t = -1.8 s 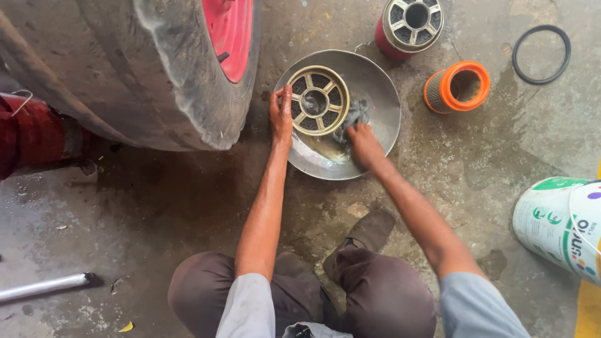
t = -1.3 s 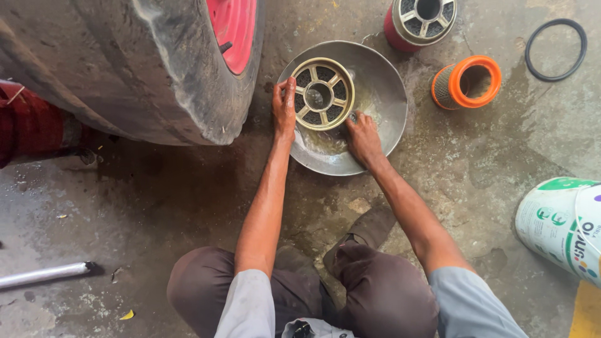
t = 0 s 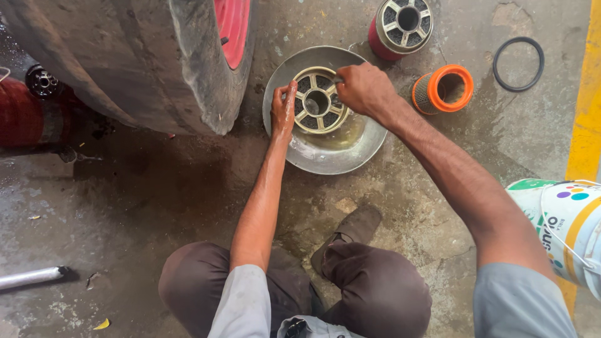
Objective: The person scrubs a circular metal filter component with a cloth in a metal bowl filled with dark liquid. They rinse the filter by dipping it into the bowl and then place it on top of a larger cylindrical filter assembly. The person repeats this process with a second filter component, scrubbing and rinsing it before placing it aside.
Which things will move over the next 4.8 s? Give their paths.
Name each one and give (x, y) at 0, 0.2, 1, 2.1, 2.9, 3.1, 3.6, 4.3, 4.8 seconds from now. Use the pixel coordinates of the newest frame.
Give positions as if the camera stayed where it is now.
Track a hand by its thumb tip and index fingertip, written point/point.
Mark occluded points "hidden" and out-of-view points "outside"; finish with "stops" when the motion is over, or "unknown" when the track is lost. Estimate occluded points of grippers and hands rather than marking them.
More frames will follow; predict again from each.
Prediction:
gold metal mesh filter: (317, 101) (316, 101) (310, 98) (323, 106) (318, 104) (317, 101) (307, 95) (320, 103) (331, 116)
dark grey cloth: (338, 81) (366, 75) (349, 106) (326, 75) (357, 91) (339, 133) (338, 119) (349, 99) (323, 72)
left hand: (292, 84)/(293, 90) (290, 84)/(291, 89) (284, 84)/(286, 88) (298, 88)/(298, 96) (289, 90)/(294, 97) (286, 88)/(292, 95) (275, 84)/(282, 84) (293, 87)/(299, 92) (307, 93)/(313, 100)
right hand: (343, 82)/(340, 80) (364, 81)/(364, 77) (340, 116)/(349, 97) (329, 76)/(328, 74) (349, 99)/(362, 80) (339, 134)/(340, 110) (329, 119)/(339, 100) (341, 97)/(337, 89) (328, 86)/(330, 83)

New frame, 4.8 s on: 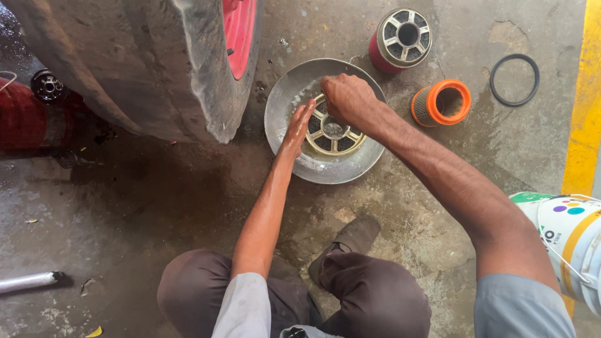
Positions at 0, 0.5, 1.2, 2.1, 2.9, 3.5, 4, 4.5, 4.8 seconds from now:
gold metal mesh filter: (333, 125) (331, 120) (315, 111) (316, 111) (326, 120) (318, 109) stops
dark grey cloth: (328, 83) (358, 72) (350, 132) (366, 135) (331, 91) (345, 131) (340, 138) (341, 145) (365, 125)
left hand: (310, 102)/(316, 109) (306, 98)/(311, 107) (291, 93)/(292, 98) (293, 94)/(293, 100) (305, 100)/(304, 108) (296, 94)/(293, 97) (287, 92)/(289, 96) (288, 91)/(290, 95) (293, 92)/(291, 97)
right hand: (332, 96)/(334, 93) (352, 70)/(364, 63) (359, 125)/(352, 114) (361, 116)/(362, 118) (336, 95)/(337, 93) (335, 131)/(353, 106) (354, 113)/(360, 104) (347, 130)/(342, 126) (356, 107)/(353, 103)

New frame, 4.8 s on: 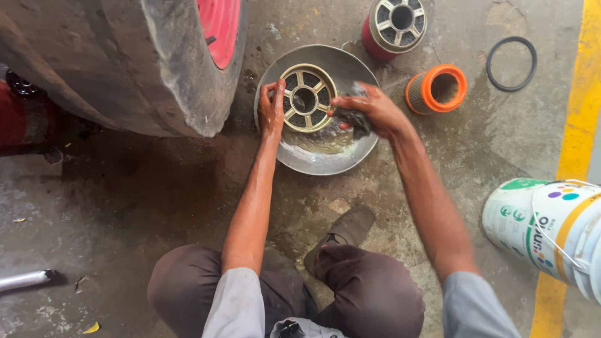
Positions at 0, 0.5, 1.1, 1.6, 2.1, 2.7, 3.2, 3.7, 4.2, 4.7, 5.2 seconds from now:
dark grey cloth: (355, 115) (325, 80) (364, 72) (328, 129) (328, 132) (328, 107) (318, 82) (348, 68) (335, 122) (334, 127) (347, 126)
left hand: (280, 82)/(280, 87) (287, 82)/(285, 86) (283, 80)/(282, 84) (289, 83)/(273, 80) (289, 81)/(275, 79) (286, 79)/(279, 80) (283, 80)/(280, 83) (281, 82)/(279, 85) (275, 76)/(275, 74) (277, 80)/(277, 82) (275, 78)/(280, 77)
right hand: (345, 96)/(342, 92) (333, 87)/(326, 81) (354, 73)/(360, 69) (337, 128)/(334, 112) (325, 136)/(325, 119) (329, 111)/(324, 106) (319, 91)/(323, 90) (345, 75)/(351, 72) (332, 141)/(332, 119) (325, 149)/(327, 132) (335, 119)/(330, 119)

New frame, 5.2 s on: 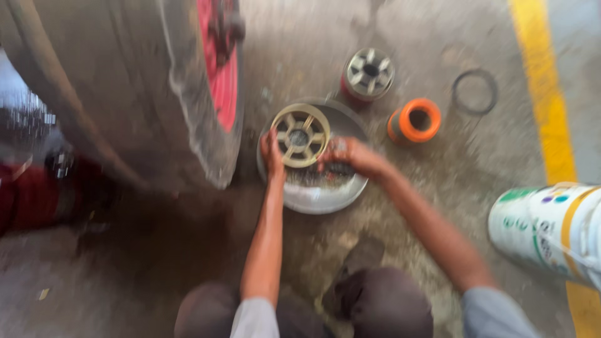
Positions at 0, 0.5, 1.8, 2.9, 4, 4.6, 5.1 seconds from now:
gold metal mesh filter: (300, 136) (314, 140) (295, 150) (307, 138) (309, 140) (301, 133) (303, 136)
dark grey cloth: (339, 161) hidden (323, 177) (312, 151) (340, 141) (331, 165) (330, 177)
left hand: (271, 132)/(275, 131) (284, 138)/(290, 135) (280, 149)/(271, 148) (299, 148)/(297, 138) (298, 147)/(267, 137) (291, 148)/(268, 139) (293, 148)/(270, 139)
right hand: (328, 157)/(323, 158) (292, 142)/(285, 137) (327, 172)/(325, 157) (322, 153)/(307, 144) (345, 145)/(345, 139) (336, 156)/(339, 148) (331, 174)/(329, 170)

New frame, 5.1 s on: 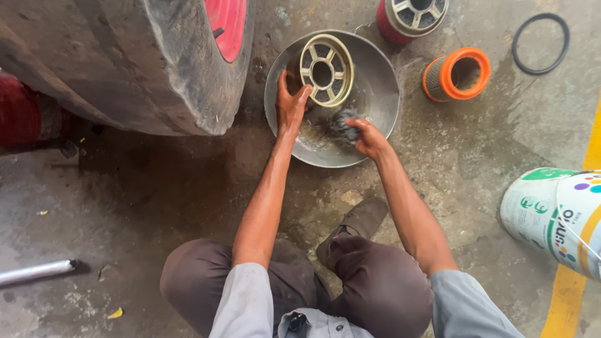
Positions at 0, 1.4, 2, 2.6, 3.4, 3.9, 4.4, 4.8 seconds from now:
gold metal mesh filter: (323, 72) (325, 82) (316, 84) (315, 95) (332, 103) (338, 96) (329, 92) (338, 99)
dark grey cloth: (346, 126) (361, 90) (346, 115) (339, 124) (349, 108) (326, 104) (340, 87) (374, 104)
left hand: (309, 86)/(284, 71) (302, 96)/(293, 82) (333, 111)/(338, 83) (275, 93)/(293, 84) (298, 94)/(319, 91) (300, 90)/(320, 85) (298, 82)/(313, 79) (308, 76)/(321, 82)
right hand: (347, 122)/(346, 117) (355, 106)/(359, 88) (353, 109)/(362, 91) (331, 127)/(338, 106) (344, 101)/(337, 98) (326, 102)/(327, 80) (342, 94)/(343, 84) (369, 89)/(367, 83)

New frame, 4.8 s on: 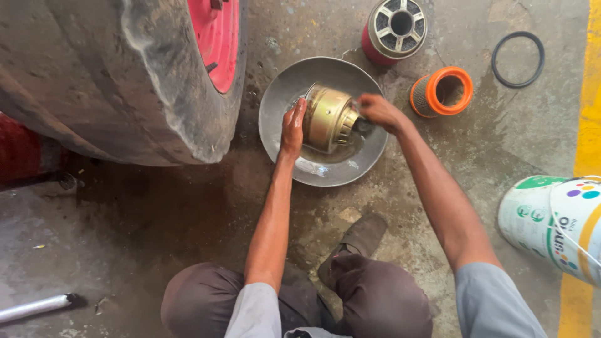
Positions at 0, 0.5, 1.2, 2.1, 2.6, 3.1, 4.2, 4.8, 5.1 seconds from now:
gold metal mesh filter: (330, 119) (319, 115) (308, 102) (314, 111) (327, 117) (323, 115) (311, 110) stops
dark grey cloth: (364, 122) (366, 111) (330, 146) (362, 131) (315, 127) (321, 118) (346, 135) (344, 146) (372, 131)
left hand: (299, 99)/(312, 104) (294, 100)/(305, 104) (267, 108)/(286, 92) (280, 113)/(295, 101) (290, 112)/(310, 106) (283, 111)/(304, 101) (271, 109)/(282, 100) (269, 110)/(278, 101) (268, 112)/(281, 104)
right hand: (358, 108)/(356, 102) (378, 98)/(372, 93) (339, 148)/(330, 135) (358, 129)/(351, 120) (322, 129)/(308, 122) (332, 135)/(314, 128) (345, 122)/(350, 110) (360, 132)/(349, 131) (362, 115)/(369, 114)

